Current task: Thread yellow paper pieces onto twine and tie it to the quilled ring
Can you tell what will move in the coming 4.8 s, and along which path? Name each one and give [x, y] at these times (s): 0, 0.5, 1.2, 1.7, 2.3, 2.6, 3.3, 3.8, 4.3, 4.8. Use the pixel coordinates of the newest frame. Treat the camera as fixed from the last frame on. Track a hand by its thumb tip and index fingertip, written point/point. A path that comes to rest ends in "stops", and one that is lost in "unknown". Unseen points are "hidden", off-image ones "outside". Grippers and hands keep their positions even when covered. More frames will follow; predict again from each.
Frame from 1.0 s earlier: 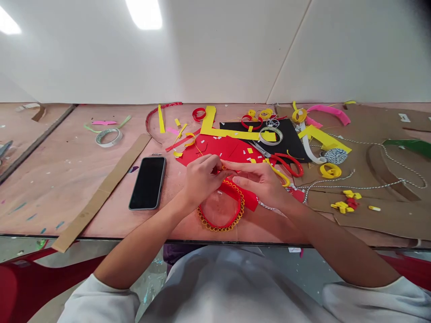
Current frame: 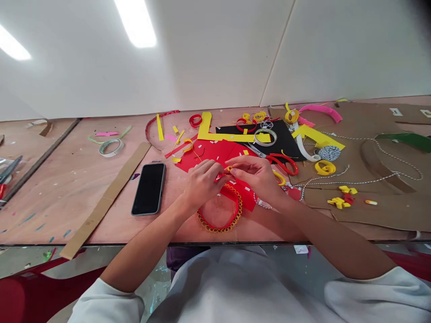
red ring with yellow quilled trim: [220, 204] [219, 204] [220, 204] [227, 205] [224, 203] [221, 201] [226, 194] [227, 194] [224, 193] [223, 200]
left hand: [230, 172]/[221, 177] [229, 172]/[229, 173] [210, 188]/[205, 185] [222, 179]/[222, 182] [222, 177]/[221, 181] [222, 175]/[220, 179] [220, 171]/[221, 173] [220, 171]/[220, 173] [214, 171]/[216, 173] [215, 177]/[213, 179]
right hand: [229, 172]/[225, 165] [228, 174]/[230, 160] [230, 172]/[227, 173] [229, 177]/[228, 177] [229, 178]/[229, 179] [229, 178]/[230, 179] [231, 174]/[224, 172] [231, 174]/[223, 168] [228, 178]/[219, 156] [223, 180]/[218, 178]

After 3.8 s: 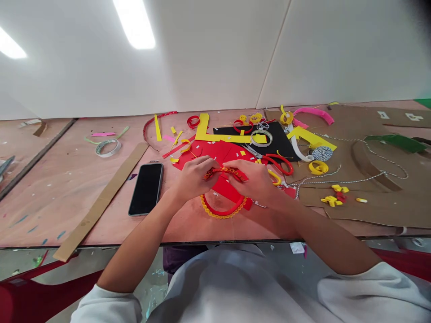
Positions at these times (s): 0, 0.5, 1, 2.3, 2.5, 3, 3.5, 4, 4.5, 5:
red ring with yellow quilled trim: [224, 193] [221, 192] [220, 199] [208, 216] stops
left hand: [217, 171]/[217, 173] [211, 171]/[213, 173] [212, 177]/[211, 179] [204, 170]/[199, 168] [202, 168]/[198, 163] [207, 156]/[207, 161] [216, 169]/[213, 179] [221, 173]/[216, 185] [220, 172]/[216, 179] [220, 168]/[220, 174]
right hand: [228, 174]/[220, 168] [225, 178]/[217, 156] [220, 180]/[216, 178] [216, 143]/[210, 145] [233, 133]/[225, 133] [218, 153]/[211, 157] [238, 163]/[223, 168] [238, 168]/[230, 173] [232, 168]/[232, 169] [230, 169]/[231, 168]

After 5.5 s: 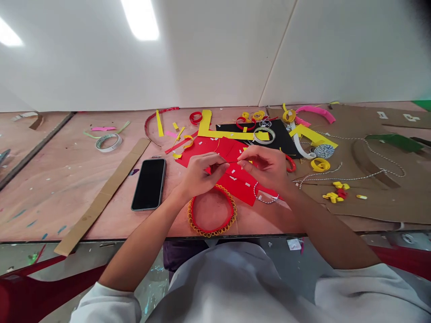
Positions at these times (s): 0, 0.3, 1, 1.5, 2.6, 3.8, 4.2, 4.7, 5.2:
left hand: [228, 165]/[226, 171] [228, 164]/[232, 166] [223, 165]/[229, 167] [223, 164]/[229, 166] [227, 167]/[227, 173] [232, 167]/[234, 176] [234, 169]/[235, 177] [238, 167]/[233, 174] [233, 166]/[229, 174]
right hand: [240, 162]/[239, 163] [238, 163]/[237, 165] [236, 159]/[236, 163] [233, 162]/[232, 157] [233, 164]/[235, 165] stops

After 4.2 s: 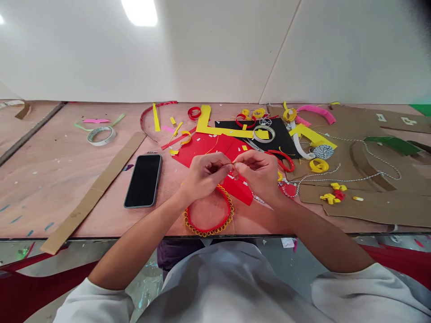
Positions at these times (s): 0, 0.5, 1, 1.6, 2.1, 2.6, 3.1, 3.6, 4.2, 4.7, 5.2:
scissors with red and yellow handles: [275, 160] [275, 160] [275, 160] [265, 158] [260, 148] [250, 165] [248, 165] [248, 164] [248, 163] stops
thin needle: [232, 163] [230, 163] [229, 163] [226, 165] [213, 148] [212, 143] [210, 144] [209, 144] stops
left hand: [232, 167]/[233, 176] [236, 166]/[231, 173] [231, 164]/[227, 172] [230, 166]/[225, 173] [216, 151]/[213, 161] [214, 145]/[212, 154] [210, 145]/[210, 153] [213, 144]/[209, 153] [211, 145]/[210, 154] [209, 149]/[208, 157] [208, 150]/[207, 158]
right hand: [235, 165]/[232, 167] [233, 165]/[231, 167] [234, 160]/[232, 163] [264, 167]/[265, 152] [260, 156]/[259, 141] [250, 170]/[243, 159] [248, 172]/[241, 160] [251, 167]/[244, 159] [250, 166]/[244, 158] [249, 166]/[245, 155] [244, 171]/[242, 159]

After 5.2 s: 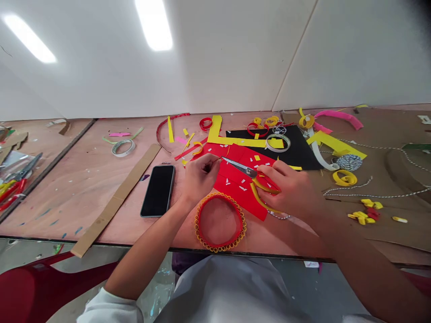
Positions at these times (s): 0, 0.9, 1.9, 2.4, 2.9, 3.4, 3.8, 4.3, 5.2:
scissors with red and yellow handles: [259, 177] [255, 183] [255, 181] [284, 160] [294, 167] stops
thin needle: [222, 159] [222, 161] [218, 162] [221, 161] [233, 169] [236, 171] [240, 174] [238, 171] hidden
left hand: [220, 162]/[219, 170] [220, 163]/[221, 171] [216, 157]/[214, 165] [224, 156]/[221, 162] [235, 170]/[230, 177] [238, 174]/[236, 182] [240, 178]/[236, 186] [238, 174]/[234, 181] [239, 181]/[235, 186]
right hand: [257, 183]/[256, 170] [247, 190]/[254, 180] [252, 185]/[253, 171] [281, 165]/[290, 153] [259, 167]/[255, 168] [238, 174]/[242, 173] [244, 174]/[245, 175] [243, 174]/[240, 171] [310, 159]/[316, 161]

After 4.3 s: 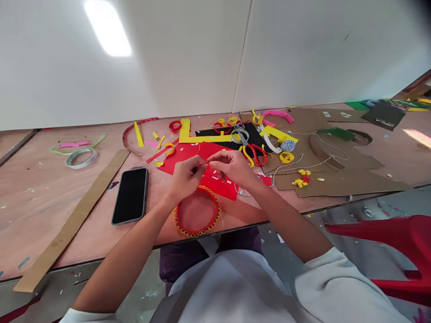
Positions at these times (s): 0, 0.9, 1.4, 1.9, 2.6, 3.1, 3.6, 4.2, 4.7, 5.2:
ball of black-and-white twine: [288, 145] [288, 145] [288, 145] [288, 145] [291, 141] [293, 138] [211, 23] [230, 150] [236, 147] [232, 151]
left hand: [207, 166]/[205, 173] [210, 173]/[208, 178] [208, 172]/[207, 176] [208, 170]/[211, 172] [209, 168]/[212, 172] [208, 173]/[215, 176] [159, 140]/[162, 146] [187, 153]/[188, 160] [194, 159]/[197, 163] [197, 162]/[199, 164]
right hand: [210, 164]/[208, 163] [259, 146]/[264, 147] unknown

